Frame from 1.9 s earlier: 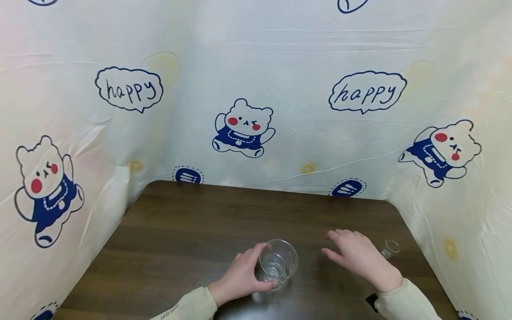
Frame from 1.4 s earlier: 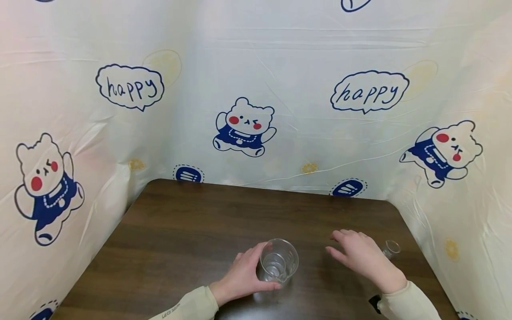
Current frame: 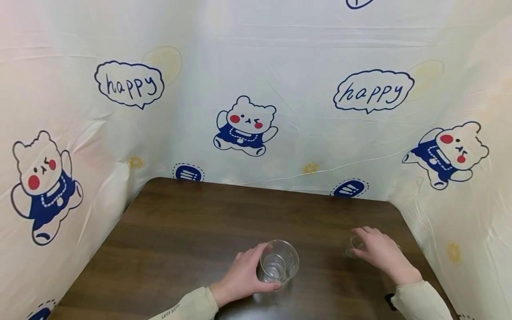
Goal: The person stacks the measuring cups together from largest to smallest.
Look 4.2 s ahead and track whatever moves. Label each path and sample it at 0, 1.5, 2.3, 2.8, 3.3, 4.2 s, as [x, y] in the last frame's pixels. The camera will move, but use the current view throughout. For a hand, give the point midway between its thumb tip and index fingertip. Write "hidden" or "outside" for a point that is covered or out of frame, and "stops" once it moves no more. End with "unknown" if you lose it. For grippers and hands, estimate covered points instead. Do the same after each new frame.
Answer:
medium clear glass beaker: [356, 246] [356, 247] [353, 251] [346, 255] [341, 256] [331, 253]
right hand: [344, 243] [350, 247] [345, 249] [337, 253] [331, 254] [321, 250]

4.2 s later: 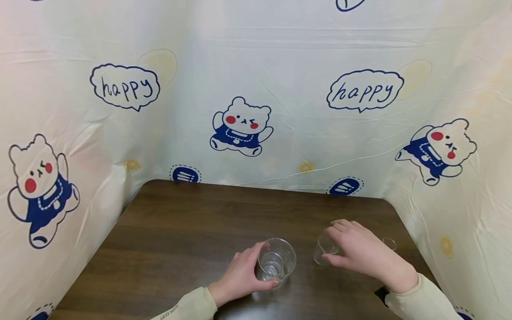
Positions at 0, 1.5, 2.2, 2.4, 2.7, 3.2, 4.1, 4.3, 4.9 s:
medium clear glass beaker: [326, 249] [299, 240] [285, 247] [282, 248] [278, 251] [276, 255] [274, 260] stops
right hand: [317, 247] [287, 242] [275, 249] [273, 252] [271, 254] [269, 258] [265, 262] stops

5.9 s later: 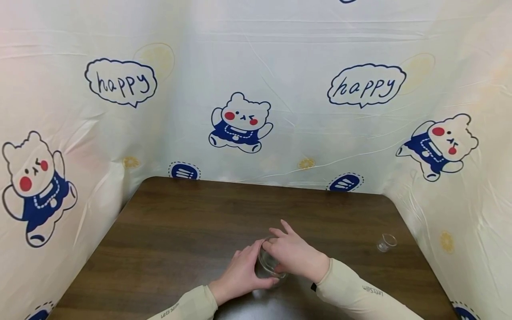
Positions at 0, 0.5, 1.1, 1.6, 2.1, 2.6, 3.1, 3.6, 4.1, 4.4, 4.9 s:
right hand: [263, 262] [263, 263] [262, 261] [262, 262] [262, 262] [263, 263] [263, 258] [274, 256] [286, 251] [297, 246] [317, 245]

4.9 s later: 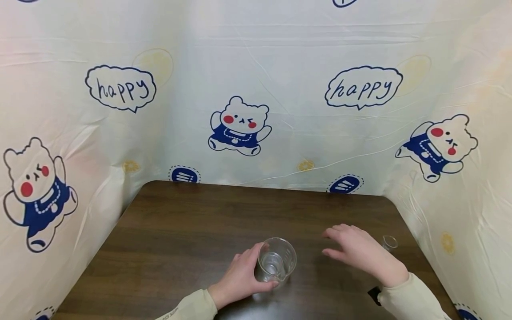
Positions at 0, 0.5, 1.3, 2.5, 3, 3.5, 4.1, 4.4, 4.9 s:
right hand: [316, 247] [337, 246] [362, 242] [377, 240] [378, 242] [379, 241] [379, 242] stops

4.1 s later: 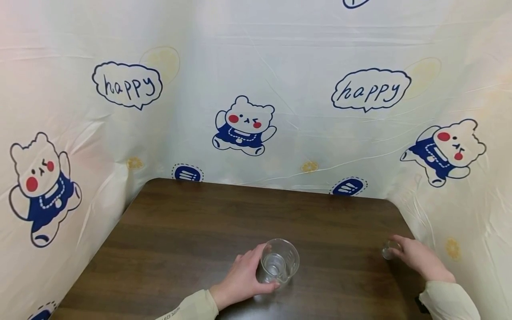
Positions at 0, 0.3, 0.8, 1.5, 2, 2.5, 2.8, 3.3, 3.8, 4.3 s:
small clear glass beaker: [390, 249] [390, 250] [391, 253] [387, 252] [381, 252] [370, 247] [366, 246] [357, 246] [349, 243] [339, 242]
right hand: [383, 246] [383, 248] [383, 249] [379, 246] [374, 247] [362, 245] [358, 246] [348, 245] [339, 241] [330, 240]

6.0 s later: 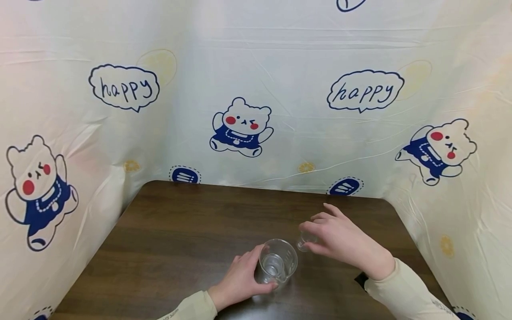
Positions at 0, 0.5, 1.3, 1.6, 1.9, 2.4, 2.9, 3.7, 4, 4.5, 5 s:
small clear glass beaker: [306, 241] [297, 242] [285, 250] [281, 255] [279, 257] [275, 261] [274, 262] [274, 264] stops
right hand: [296, 240] [287, 243] [275, 250] [272, 254] [270, 258] [265, 262] [264, 264] stops

